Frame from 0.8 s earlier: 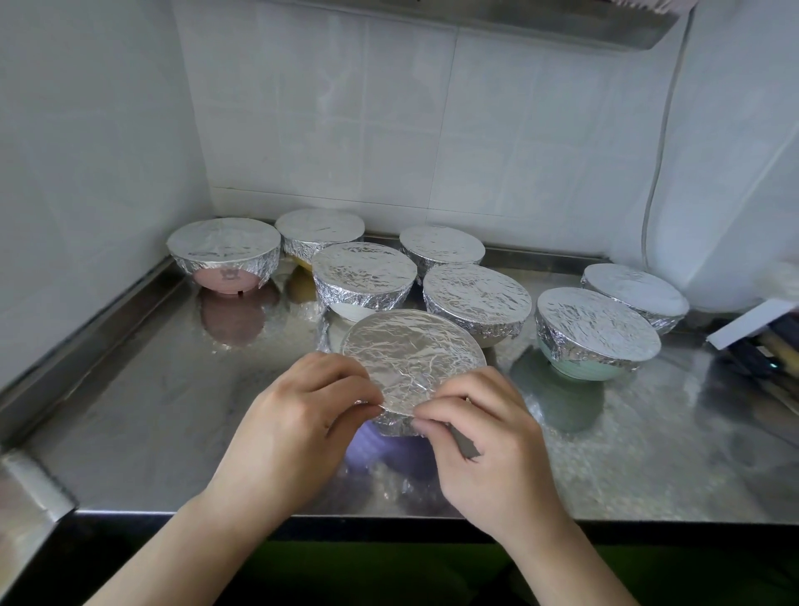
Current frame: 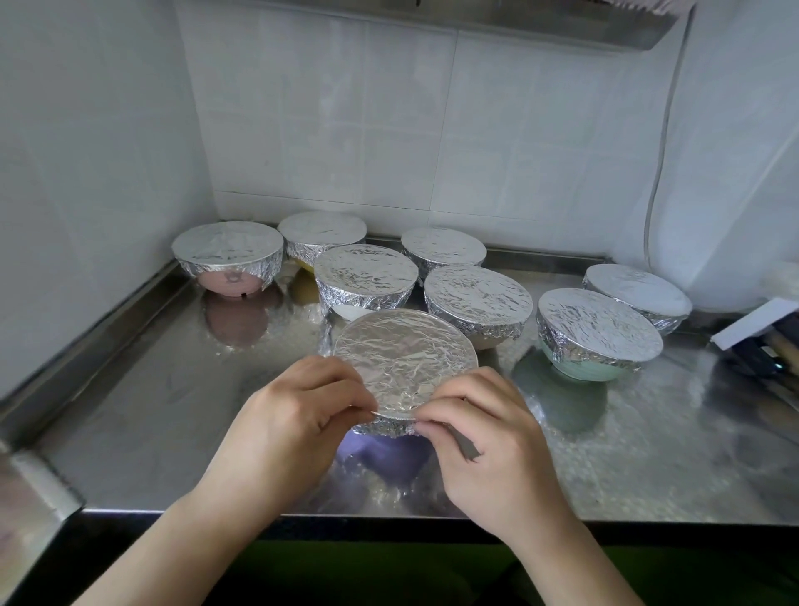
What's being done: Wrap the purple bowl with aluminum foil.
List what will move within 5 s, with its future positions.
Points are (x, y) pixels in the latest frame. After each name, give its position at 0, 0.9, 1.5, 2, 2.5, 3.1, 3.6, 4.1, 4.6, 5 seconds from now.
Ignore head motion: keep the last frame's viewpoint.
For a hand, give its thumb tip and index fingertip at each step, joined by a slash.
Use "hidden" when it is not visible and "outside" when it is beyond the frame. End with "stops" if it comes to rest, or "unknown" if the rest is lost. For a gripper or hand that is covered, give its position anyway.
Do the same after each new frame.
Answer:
left hand: (368, 410)/(370, 411) (380, 416)/(386, 410) (388, 422)/(390, 415) (390, 419)/(390, 416) (378, 413)/(380, 416) (392, 434)/(389, 420) (388, 418)/(381, 423) (369, 409)/(371, 411) (385, 417)/(381, 417) (376, 411)/(375, 409)
right hand: (428, 411)/(430, 420) (425, 412)/(431, 419) (425, 411)/(429, 421) (422, 411)/(422, 421) (431, 414)/(434, 421) (433, 415)/(435, 420) (419, 416)/(429, 423) (409, 414)/(419, 423) stops

